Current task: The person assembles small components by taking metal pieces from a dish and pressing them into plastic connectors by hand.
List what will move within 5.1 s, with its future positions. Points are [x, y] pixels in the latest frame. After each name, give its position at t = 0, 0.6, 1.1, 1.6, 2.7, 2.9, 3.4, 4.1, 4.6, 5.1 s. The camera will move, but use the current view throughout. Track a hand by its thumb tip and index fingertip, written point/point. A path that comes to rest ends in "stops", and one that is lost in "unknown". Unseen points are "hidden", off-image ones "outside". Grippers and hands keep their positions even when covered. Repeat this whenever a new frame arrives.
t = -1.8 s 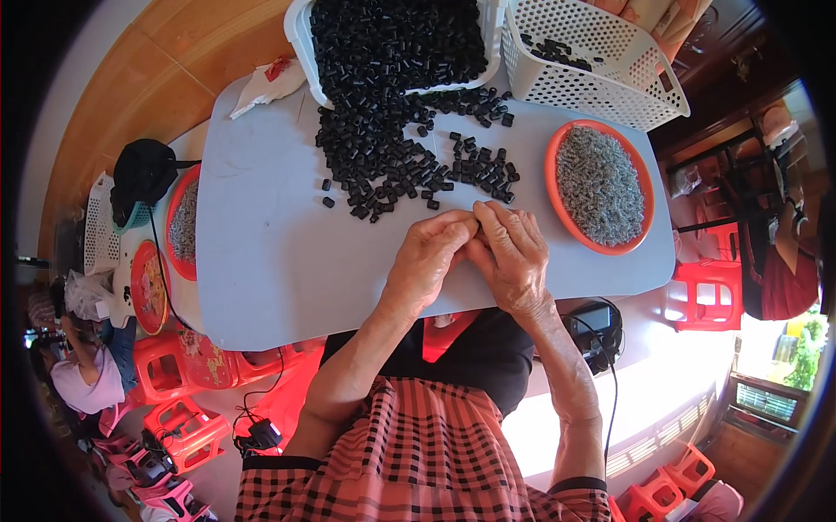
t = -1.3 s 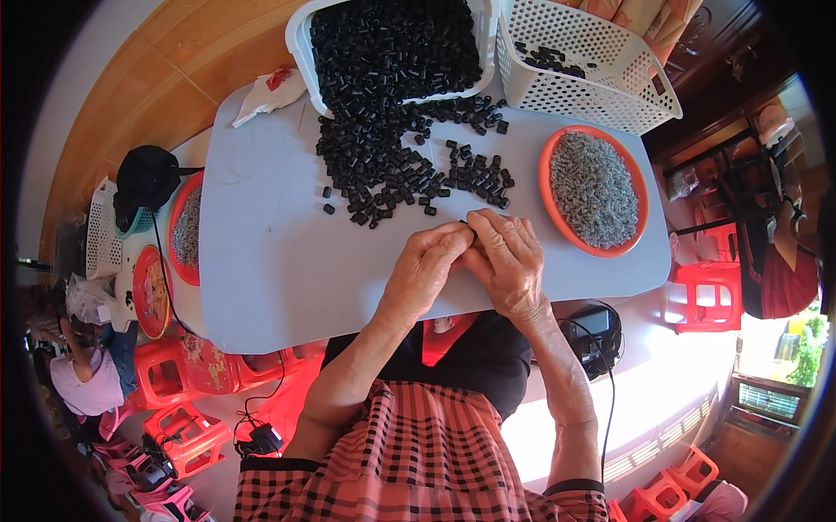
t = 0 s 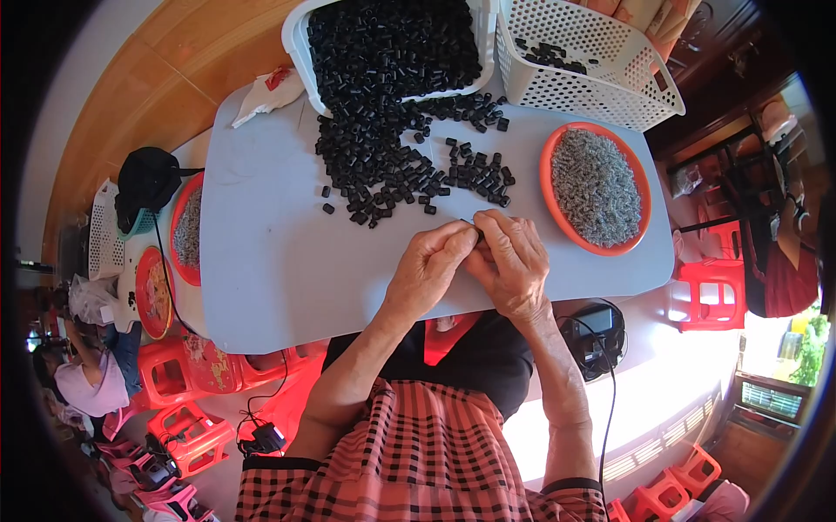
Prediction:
small black plastic connector: [479, 235] hidden hidden [464, 224] [469, 226] [470, 228] [475, 232] [478, 231] stops

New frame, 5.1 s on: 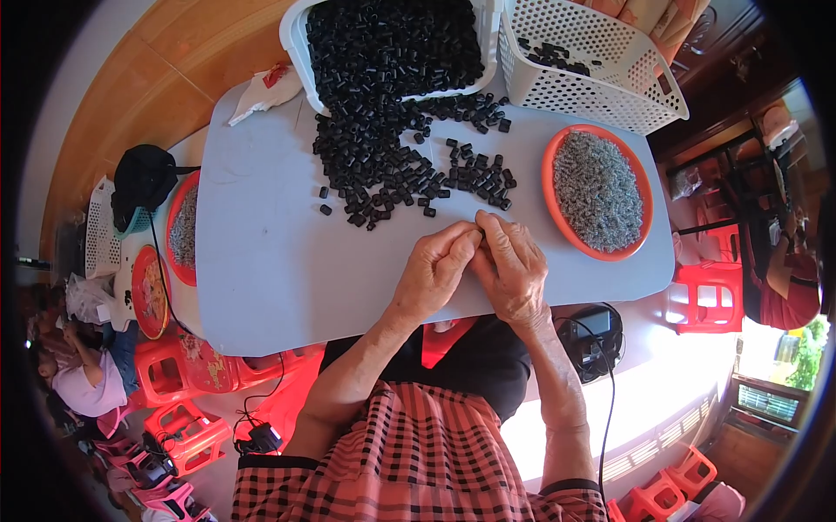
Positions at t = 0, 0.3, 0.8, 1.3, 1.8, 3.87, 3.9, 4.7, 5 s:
right hand: [472, 251]/[482, 215] [473, 248]/[482, 214] [475, 252]/[482, 214] [473, 253]/[481, 216] [471, 253]/[480, 214] [479, 253]/[480, 215] [479, 252]/[480, 214] [489, 237]/[486, 223] [491, 233]/[488, 223]

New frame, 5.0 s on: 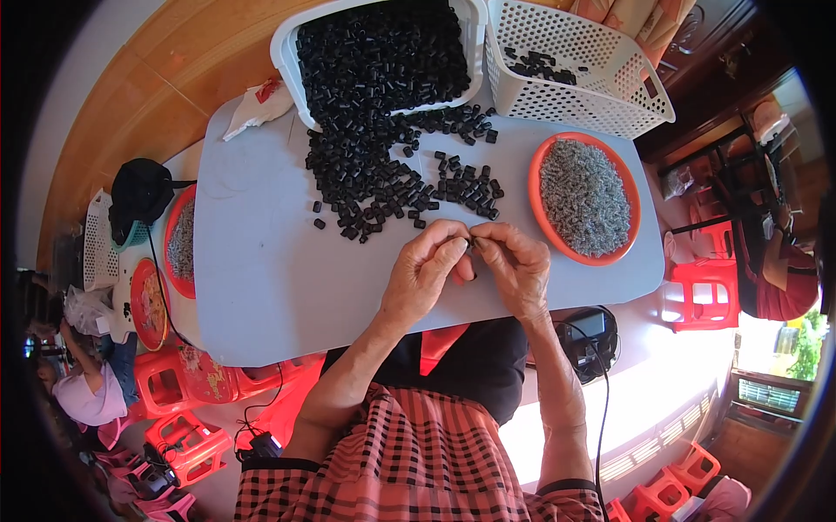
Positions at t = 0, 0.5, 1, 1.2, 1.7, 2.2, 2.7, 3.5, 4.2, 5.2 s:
left hand: [461, 242]/[469, 242] [464, 247]/[467, 247] [456, 250]/[463, 243] [456, 253]/[461, 245] [454, 248]/[464, 242] [455, 246]/[464, 244] [454, 247]/[464, 245] [451, 251]/[457, 252] [449, 251]/[455, 250] [451, 257]/[453, 249]
right hand: [481, 242]/[478, 232] [481, 242]/[476, 230] [483, 243]/[478, 232] [477, 247]/[474, 236] [483, 242]/[479, 234] [477, 246]/[473, 235] [477, 246]/[471, 236] [472, 250]/[468, 241] stops

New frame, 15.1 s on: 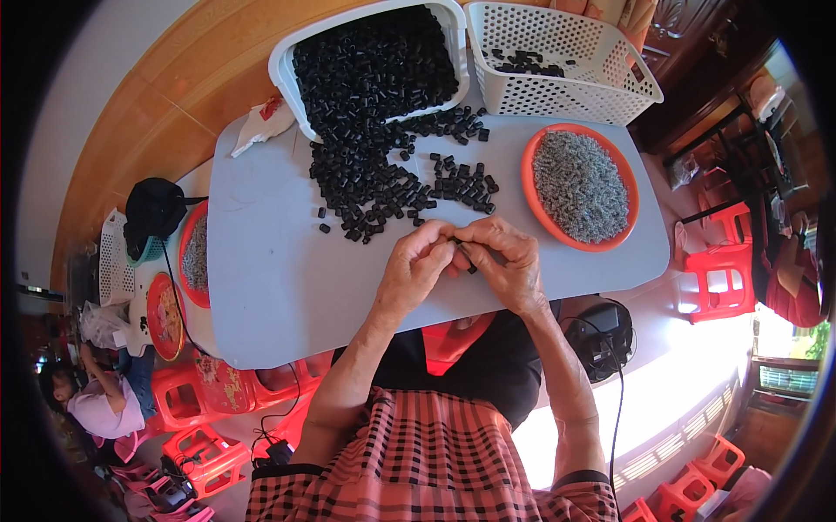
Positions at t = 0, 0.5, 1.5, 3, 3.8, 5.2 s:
right hand: [470, 247]/[460, 235] [467, 250]/[460, 237] [462, 252]/[455, 239] [461, 263]/[454, 232] stops

